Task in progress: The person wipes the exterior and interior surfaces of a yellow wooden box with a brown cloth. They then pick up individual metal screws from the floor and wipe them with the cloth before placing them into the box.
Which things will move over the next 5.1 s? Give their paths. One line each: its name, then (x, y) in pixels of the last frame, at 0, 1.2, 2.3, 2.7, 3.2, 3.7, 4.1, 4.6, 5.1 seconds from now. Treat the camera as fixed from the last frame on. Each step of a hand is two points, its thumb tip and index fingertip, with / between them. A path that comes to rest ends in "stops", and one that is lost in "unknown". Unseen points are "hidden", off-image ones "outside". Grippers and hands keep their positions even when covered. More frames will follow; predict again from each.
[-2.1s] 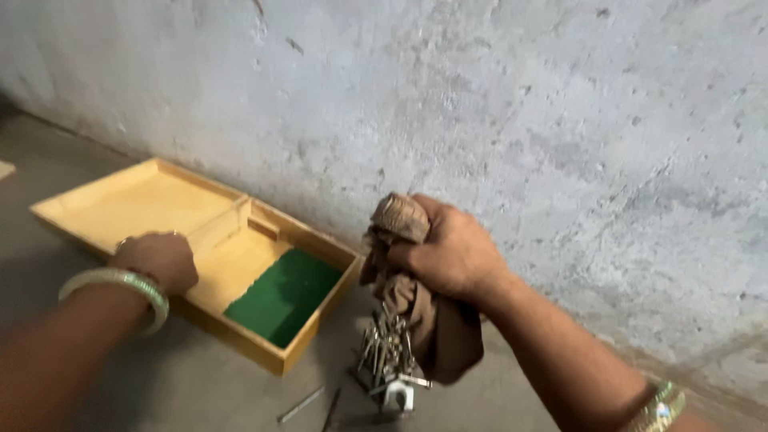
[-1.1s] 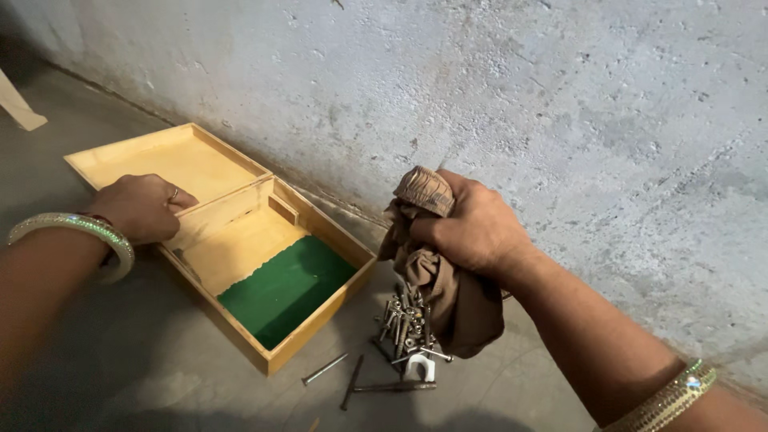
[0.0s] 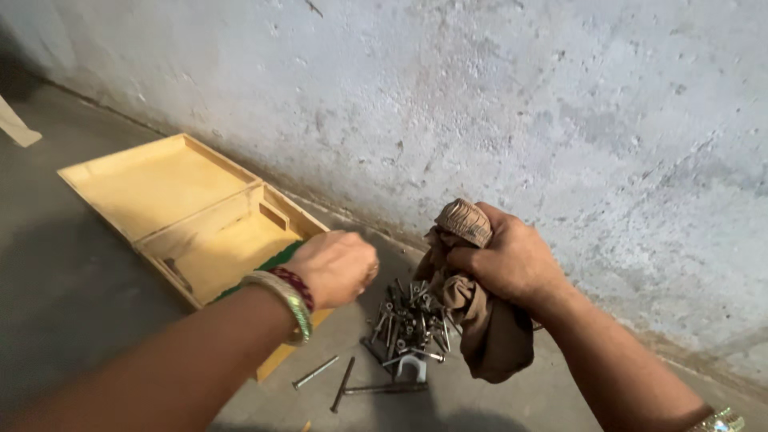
brown cloth: (473, 290) (474, 300) (437, 290) (427, 302) (425, 307) (418, 318) (417, 312) (439, 289) (439, 310)
left hand: (356, 292)/(361, 284) (378, 312)/(378, 313) (397, 261)/(405, 241) (376, 263)/(382, 240) (381, 263)/(391, 238) (377, 242)/(383, 220) (376, 248)/(385, 229) (398, 267)/(404, 250) (386, 256)/(391, 240)
right hand: (452, 258)/(457, 232) (454, 269)/(454, 240) (422, 243)/(420, 210) (404, 257)/(397, 226) (407, 251)/(405, 221) (391, 272)/(385, 233) (395, 256)/(391, 218) (421, 232)/(424, 212) (420, 256)/(414, 228)

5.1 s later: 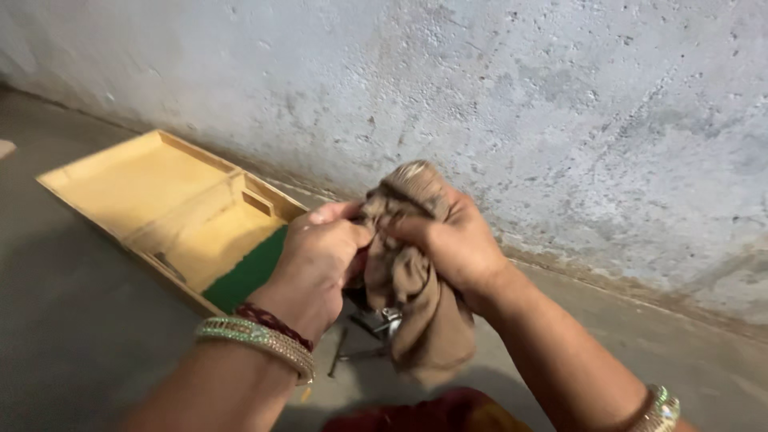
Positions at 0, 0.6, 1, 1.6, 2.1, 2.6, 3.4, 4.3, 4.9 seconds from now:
brown cloth: (414, 271) (410, 259) (411, 263) (392, 271) (384, 278) (383, 274) (381, 285) (388, 260) (376, 275)
left hand: (363, 226)/(367, 211) (371, 244)/(377, 228) (366, 234)/(368, 222) (349, 231)/(359, 205) (333, 222)/(344, 192) (339, 240)/(349, 215) (319, 220)/(317, 200) (344, 218)/(337, 209) (315, 220)/(329, 203)
right hand: (393, 222)/(386, 197) (394, 206)/(394, 188) (390, 209)/(387, 187) (371, 219)/(366, 194) (365, 243)/(353, 201) (366, 242)/(357, 206) (357, 269)/(346, 229) (364, 225)/(376, 174) (350, 255)/(350, 212)

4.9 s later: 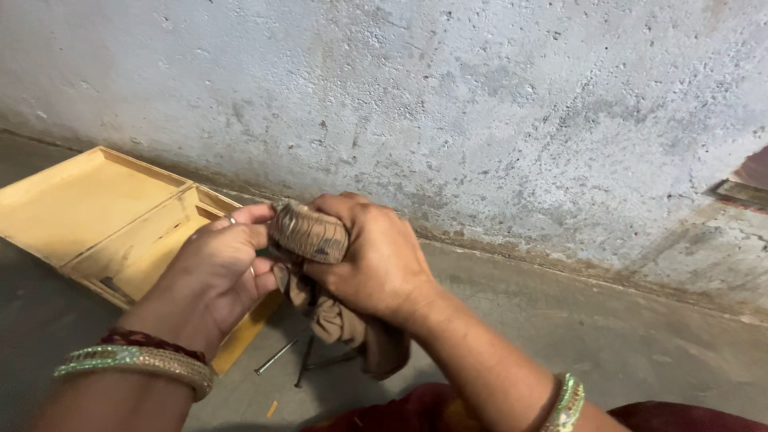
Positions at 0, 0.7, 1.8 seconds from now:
brown cloth: (334, 283) (338, 262) (358, 254)
left hand: (272, 233)/(286, 214) (292, 251)/(301, 243) (186, 225)/(175, 221)
right hand: (306, 266)/(303, 223) (315, 238)/(314, 191) (340, 220)/(335, 191)

